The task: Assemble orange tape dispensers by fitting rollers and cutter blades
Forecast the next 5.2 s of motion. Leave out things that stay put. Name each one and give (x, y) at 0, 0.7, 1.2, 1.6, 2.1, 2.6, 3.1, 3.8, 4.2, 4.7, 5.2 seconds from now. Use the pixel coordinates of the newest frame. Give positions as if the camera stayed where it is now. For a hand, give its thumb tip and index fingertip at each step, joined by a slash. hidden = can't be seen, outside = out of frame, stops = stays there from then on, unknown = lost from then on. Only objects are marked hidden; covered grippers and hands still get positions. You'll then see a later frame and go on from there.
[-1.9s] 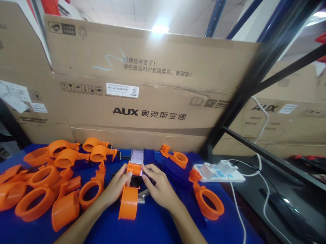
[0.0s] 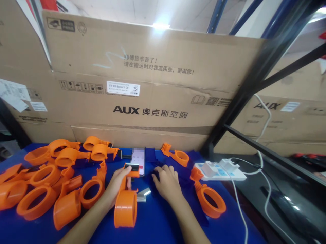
orange tape dispenser frame: (126, 201) (125, 204) (133, 200) (131, 197) (133, 199) (134, 200) (135, 200) (134, 201) (134, 202) (132, 203) (130, 207)
left hand: (131, 166)/(129, 183) (131, 166)/(138, 170) (134, 167)/(136, 170) (130, 164)/(135, 169) (134, 167)/(136, 170) (136, 170)/(137, 172) (136, 170)/(136, 172) (135, 170)/(134, 172) (135, 171)/(135, 170) (137, 174)/(136, 172) (136, 176)/(140, 172)
right hand: (155, 173)/(155, 171) (145, 174)/(144, 167) (144, 173)/(141, 162) (142, 176)/(141, 159) (142, 173)/(140, 161) (144, 172)/(142, 162) (142, 176)/(139, 162) (143, 178)/(140, 162) (143, 179)/(143, 160) (143, 180)/(140, 163) (144, 177)/(140, 162)

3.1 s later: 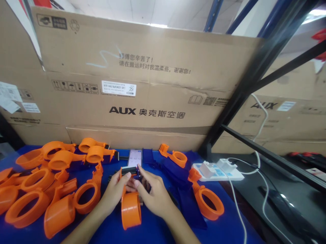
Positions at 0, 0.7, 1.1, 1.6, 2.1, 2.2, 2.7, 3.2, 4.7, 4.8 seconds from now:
orange tape dispenser frame: (131, 203) (129, 204) (130, 205) (128, 206) (125, 211) (127, 215) (140, 209) (132, 208) (125, 201) (124, 204)
black roller: (129, 171) (127, 171) (128, 171) (127, 174) (130, 175) (131, 181) hidden hidden hidden hidden
small blue plastic end cap: (139, 173) (137, 172) (137, 173) (137, 176) (138, 176) (140, 180) (135, 180) (132, 177) (120, 169) (122, 171)
left hand: (132, 172)/(133, 174) (131, 172)/(131, 174) (131, 173)/(132, 172) (133, 176)/(133, 174) (132, 179)/(136, 174) (128, 179)/(138, 173) (137, 184)/(142, 168) (132, 175)/(136, 171) (119, 165)/(131, 166) (122, 167)/(134, 167)
right hand: (138, 179)/(136, 164) (139, 180)/(137, 163) (139, 181)/(139, 162) (139, 182)/(136, 165) (140, 179)/(136, 164) (138, 181)/(134, 166) (137, 182)/(136, 173) (154, 164)/(150, 160) (146, 173)/(147, 158) (144, 176)/(142, 163)

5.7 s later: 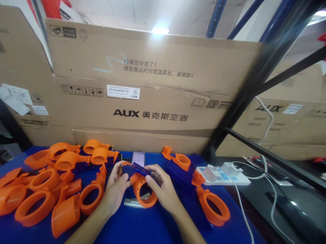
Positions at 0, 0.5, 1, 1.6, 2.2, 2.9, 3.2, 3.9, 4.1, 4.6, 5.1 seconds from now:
orange tape dispenser frame: (142, 186) (128, 173) (129, 172) (142, 183) (131, 198) (95, 189) stops
orange tape dispenser frame: (93, 193) (93, 193) (93, 193) (93, 193) (98, 187) (90, 174) (95, 179) (149, 189) (149, 191) (115, 178) (121, 181)
silver cutter blade: hidden (121, 167) (127, 162) (134, 156) hidden hidden hidden hidden hidden hidden hidden
black roller: hidden hidden hidden (133, 160) (124, 168) hidden hidden (107, 176) stops
translucent blue side plate: (145, 171) (140, 176) (138, 180) (146, 164) hidden hidden hidden hidden hidden hidden hidden
left hand: (128, 173)/(126, 162) (130, 176)/(126, 158) (129, 173)/(121, 163) (139, 189)/(132, 159) (103, 190)/(99, 168) (93, 181)/(88, 163) (97, 184)/(96, 167) (149, 198)/(146, 167) (144, 177)/(142, 160) (114, 158)/(123, 168) (122, 161)/(124, 169)
right hand: (146, 175)/(144, 168) (143, 184)/(143, 169) (140, 188)/(138, 176) (154, 170)/(147, 166) (134, 180)/(130, 180) (110, 207)/(112, 184) (110, 212)/(108, 188) (159, 161)/(149, 159) (159, 162)/(148, 159) (146, 178)/(143, 177) (141, 201)/(139, 201)

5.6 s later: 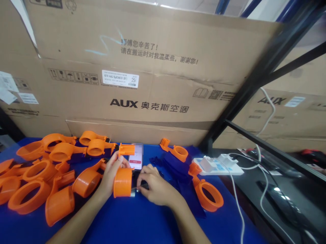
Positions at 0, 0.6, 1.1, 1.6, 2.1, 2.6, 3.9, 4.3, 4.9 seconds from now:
orange tape dispenser frame: (123, 176) (129, 191) (128, 192) (128, 193) (128, 189) (129, 193) (122, 185) (118, 183) (130, 192)
silver cutter blade: (137, 189) (149, 159) (150, 158) (147, 160) (141, 155) (138, 157) (128, 151) (125, 149) (137, 157)
black roller: hidden hidden hidden hidden hidden hidden (140, 175) (135, 179) (142, 163)
left hand: (124, 155)/(126, 162) (132, 164)/(133, 168) (130, 162)/(131, 170) (133, 163)/(135, 165) (130, 160)/(130, 168) (134, 164)/(136, 169) (124, 156)/(123, 169) (121, 154)/(121, 169) (136, 165)/(136, 163)
right hand: (141, 187)/(139, 187) (155, 157)/(154, 154) (152, 159)/(150, 156) (149, 162)/(147, 160) (151, 160)/(148, 157) (146, 167)/(137, 162) (142, 181)/(139, 172) (136, 182)/(134, 177) (146, 166)/(143, 162)

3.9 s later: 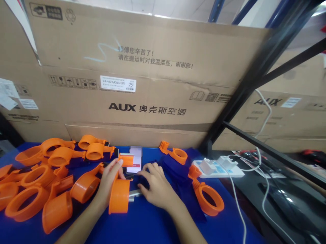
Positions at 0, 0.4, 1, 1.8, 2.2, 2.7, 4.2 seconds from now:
orange tape dispenser frame: (120, 189) (115, 188) (128, 196) (126, 201) (127, 201) (126, 198) (124, 195)
silver cutter blade: (126, 155) (123, 153) (135, 160) (129, 163) (129, 163) (127, 161) (124, 158)
black roller: (139, 179) (133, 183) (140, 166) (129, 167) (130, 167) (127, 165) (124, 162)
left hand: (122, 159)/(121, 173) (119, 158)/(119, 173) (134, 168)/(135, 166) (131, 166)/(128, 172) (131, 166)/(129, 172) (129, 164)/(127, 170) (126, 161)/(126, 168)
right hand: (141, 184)/(138, 176) (135, 186)/(133, 180) (144, 170)/(142, 166) (144, 184)/(143, 179) (142, 185)/(140, 176) (143, 185)/(144, 176) (146, 168)/(146, 171)

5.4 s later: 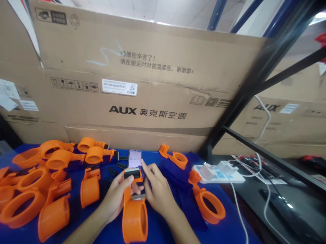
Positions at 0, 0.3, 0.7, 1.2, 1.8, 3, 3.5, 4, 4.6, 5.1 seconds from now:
orange tape dispenser frame: (134, 211) (133, 210) (132, 209) (132, 206) (132, 206) (130, 211) (127, 219) (135, 214) (127, 204) (127, 204)
black roller: (132, 175) (132, 174) (130, 173) (130, 173) (131, 175) (129, 178) (131, 187) hidden hidden hidden
small blue plastic end cap: (142, 172) (143, 168) (145, 168) (141, 172) (141, 172) (137, 180) (137, 191) (136, 183) (127, 169) (126, 169)
left hand: (134, 174)/(137, 171) (134, 174)/(136, 171) (132, 173)/(135, 170) (134, 175)/(134, 169) (136, 178)/(135, 168) (130, 175)/(133, 164) (125, 183)/(137, 166) (140, 185)/(139, 169) (128, 168)/(133, 167) (129, 170)/(133, 167)
right hand: (148, 177)/(141, 160) (145, 172)/(140, 160) (145, 172)/(144, 160) (142, 177)/(139, 164) (141, 175)/(138, 164) (135, 188)/(135, 170) (133, 192)/(130, 175) (144, 173)/(140, 170) (167, 169)/(168, 169) (166, 171)/(167, 170)

